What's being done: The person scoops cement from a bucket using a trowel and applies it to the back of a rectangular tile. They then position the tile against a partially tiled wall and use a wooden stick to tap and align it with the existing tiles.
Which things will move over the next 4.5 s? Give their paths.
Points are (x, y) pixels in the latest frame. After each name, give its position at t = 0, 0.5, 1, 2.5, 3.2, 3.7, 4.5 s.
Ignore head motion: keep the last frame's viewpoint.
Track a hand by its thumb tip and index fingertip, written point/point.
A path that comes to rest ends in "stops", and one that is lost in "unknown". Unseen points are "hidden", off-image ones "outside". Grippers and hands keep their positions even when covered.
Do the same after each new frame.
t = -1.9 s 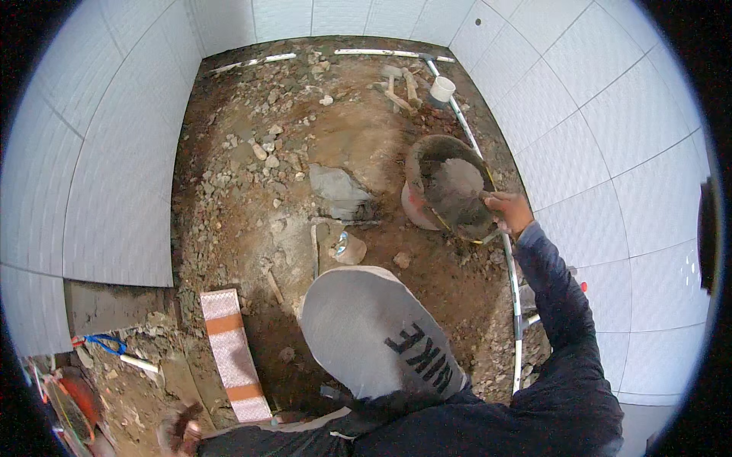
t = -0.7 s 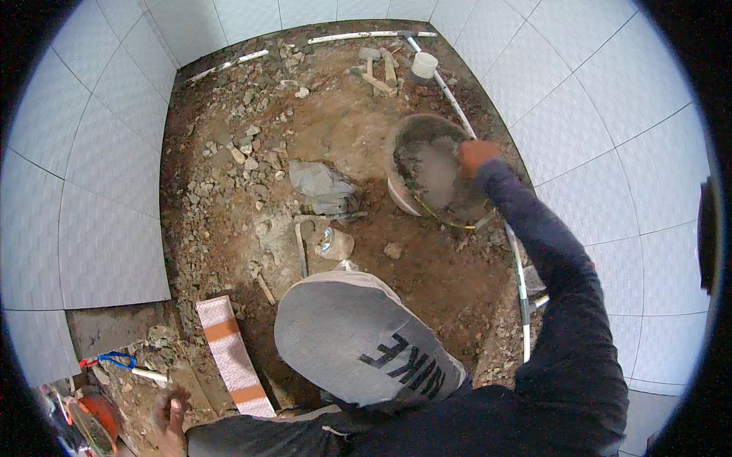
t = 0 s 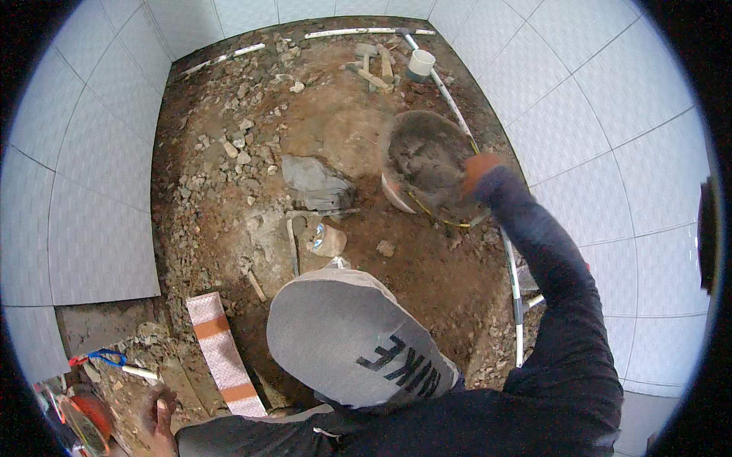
cement trowel: (451, 178) (445, 175) (440, 152) (454, 135) (454, 182) (451, 173) (445, 157)
rectangular tile with orange-striped back: (224, 355) (224, 355) (224, 355) (224, 355) (228, 336) (192, 316) (240, 215)
left hand: (159, 399)/(160, 386) (162, 401)/(164, 388) (161, 398)/(163, 384) (180, 380)/(182, 378) (231, 348)/(213, 345) (190, 314)/(190, 303) (206, 210)/(217, 191)
right hand: (471, 184)/(478, 172) (464, 187)/(474, 177) (455, 159)/(462, 148) (470, 154)/(479, 145) (469, 191)/(474, 180) (468, 169)/(470, 156) (455, 174)/(457, 165)

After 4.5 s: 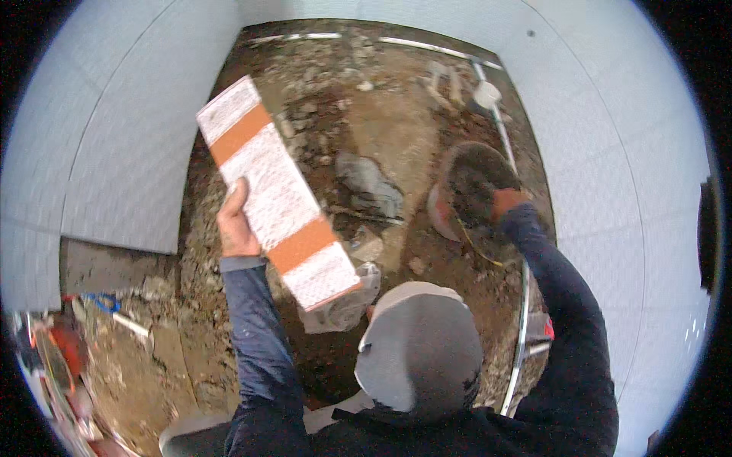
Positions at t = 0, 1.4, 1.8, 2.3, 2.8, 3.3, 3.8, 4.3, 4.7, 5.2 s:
cement trowel: (489, 192) (475, 216) hidden hidden hidden hidden (502, 207) (505, 200) (504, 226) (472, 237)
rectangular tile with orange-striped back: (276, 197) (309, 209) (309, 183) (310, 171) (299, 166) (305, 162) (286, 218) (273, 224) (293, 232) (306, 231)
left hand: (241, 181)/(257, 165) (262, 174)/(295, 166) (248, 168)/(275, 155) (242, 165)/(275, 140) (232, 167)/(263, 138) (222, 163)/(264, 127) (225, 194)/(284, 160) (221, 194)/(276, 173) (248, 194)/(296, 188) (254, 187)/(297, 184)
right hand: (496, 212)/(499, 203) (479, 215)/(485, 198) (478, 222)/(479, 204) (385, 234)/(372, 205) (376, 240)/(366, 203) (380, 242)/(369, 207) (513, 212)/(524, 207) (517, 227)/(529, 223) (521, 239)/(531, 244) (491, 252)/(500, 254)

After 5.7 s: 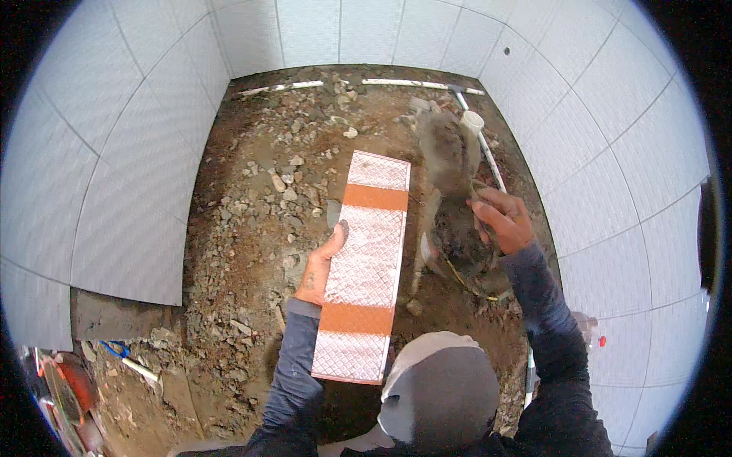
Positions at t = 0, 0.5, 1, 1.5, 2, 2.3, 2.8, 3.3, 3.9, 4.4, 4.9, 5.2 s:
cement trowel: (460, 169) (367, 175) (356, 216) (370, 247) (360, 136) (357, 148) (381, 180) (359, 226) (492, 220) (466, 238) (480, 220) (451, 206)
rectangular tile with orange-striped back: (366, 265) (347, 269) (326, 273) (309, 268) (340, 263) (328, 268) (325, 259) (322, 264) (269, 272) (275, 279) (324, 276) (357, 263)
left hand: (340, 223)/(365, 221) (312, 229)/(338, 221) (279, 242)/(287, 231) (256, 241)/(261, 235) (299, 228)/(314, 218) (285, 239)/(286, 223) (280, 230)/(293, 220) (272, 236)/(285, 222) (229, 249)/(223, 238) (235, 248)/(230, 237) (282, 234)/(291, 231) (312, 217)/(325, 213)
right hand: (477, 205)/(471, 207) (381, 190)/(386, 175) (373, 232)/(378, 216) (399, 262)/(395, 243) (375, 163)/(377, 147) (382, 170)/(385, 153) (400, 217)/(395, 196) (378, 244)/(377, 229) (501, 231)/(502, 220) (481, 250)/(482, 244) (499, 237)/(495, 234) (458, 236)/(453, 222)

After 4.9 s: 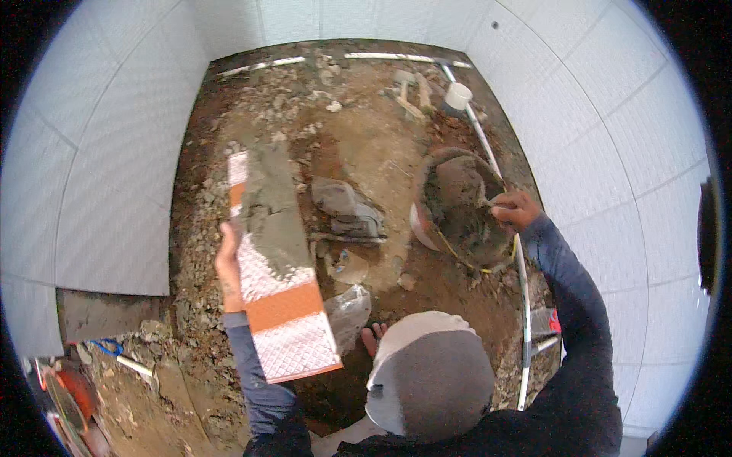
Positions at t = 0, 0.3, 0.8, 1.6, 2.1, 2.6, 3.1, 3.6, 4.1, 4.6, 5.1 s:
cement trowel: (471, 192) (409, 180) (330, 246) (459, 217) (466, 228) (431, 194) (330, 283) (452, 237) (458, 222) (463, 210) (474, 210)
rectangular tile with orange-striped back: (276, 265) (298, 254) (294, 258) (262, 262) (269, 262) (293, 246) (290, 250) (274, 241) (283, 247) (292, 262) (310, 263)
left hand: (223, 226)/(241, 219) (239, 207)/(262, 199) (247, 213)/(258, 204) (211, 223)/(230, 215) (224, 229)/(230, 219) (238, 209)/(258, 203) (239, 210)/(261, 207) (221, 211)/(243, 204) (227, 224)/(246, 220) (245, 231)/(262, 224) (263, 227)/(280, 223)
right hand: (496, 214)/(493, 210) (421, 220)/(418, 199) (364, 259)/(353, 242) (473, 224)/(478, 218) (485, 239)/(488, 232) (462, 229)/(453, 223) (356, 287)/(345, 269) (464, 244)/(471, 225) (505, 202)/(509, 186) (479, 218)/(482, 217) (500, 228)/(497, 233)

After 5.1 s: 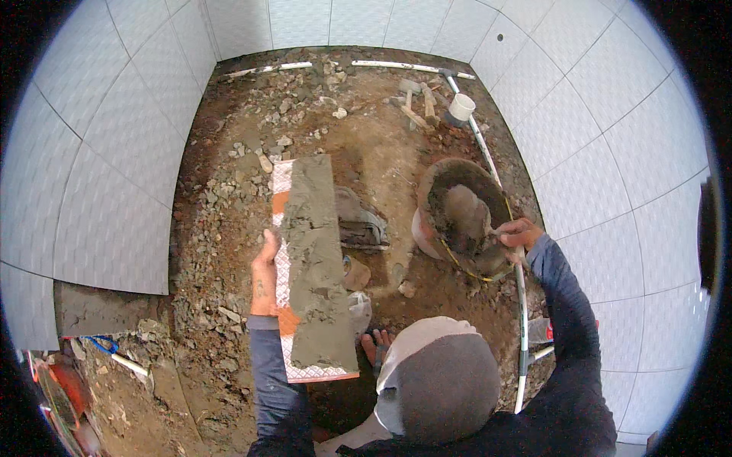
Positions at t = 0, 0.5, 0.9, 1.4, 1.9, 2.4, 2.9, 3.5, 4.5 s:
cement trowel: (476, 221) (358, 158) (438, 214) (454, 252) stops
rectangular tile with orange-striped back: (312, 268) (326, 263) (305, 246) (282, 223) (274, 192) (241, 270) (210, 293) (159, 297) (119, 283)
left hand: (268, 231)/(285, 228) (287, 229)/(294, 216) (259, 215)/(282, 208) (209, 210)/(243, 186) (210, 207)/(235, 180) (180, 302)/(173, 289) (189, 314)/(176, 306) (176, 319)/(170, 315) (173, 318)/(175, 308)
right hand: (501, 239)/(498, 244) (375, 197)/(380, 180) (450, 240)/(455, 224) (423, 291)/(406, 274) (435, 236)/(408, 203) (382, 251)/(335, 223) (236, 289)/(224, 272) (108, 309)/(117, 308) (90, 314)/(93, 291)

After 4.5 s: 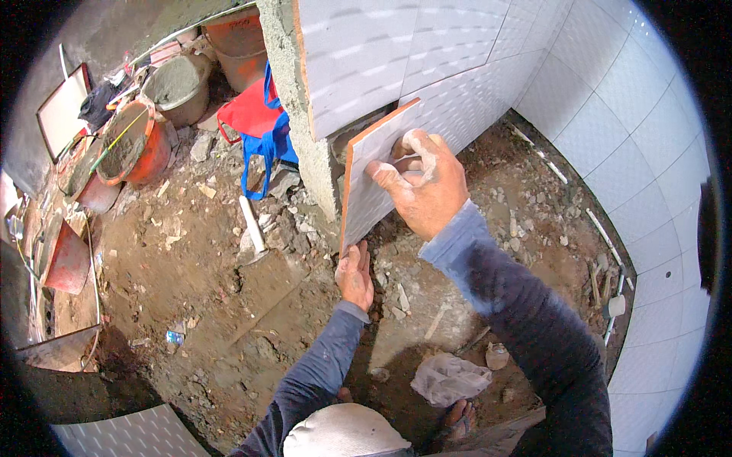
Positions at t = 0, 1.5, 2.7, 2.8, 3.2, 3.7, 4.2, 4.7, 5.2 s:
rectangular tile with orange-striped back: (373, 177) (357, 188) (335, 183) (310, 185) (322, 196) (324, 188) (318, 184) (328, 170) (330, 161)
wooden stick: (595, 286) (595, 286) (595, 286) (595, 286) (595, 286) (593, 280) (563, 248) (489, 250) (487, 249)
left hand: (352, 248)/(352, 240) (350, 253)/(353, 246) (336, 222)/(340, 201) (331, 223)/(343, 199) (352, 224)/(375, 200) (364, 225)/(383, 196) (360, 229)/(381, 198) (365, 225)/(390, 196) (366, 221)/(390, 195)
right hand: (371, 169)/(399, 161) (347, 175)/(383, 162) (335, 178)/(354, 148) (385, 194)/(391, 167) (573, 273)/(578, 268) (578, 284)/(583, 281) (582, 250)/(587, 249) (502, 237)/(508, 231) (463, 307)/(483, 292)

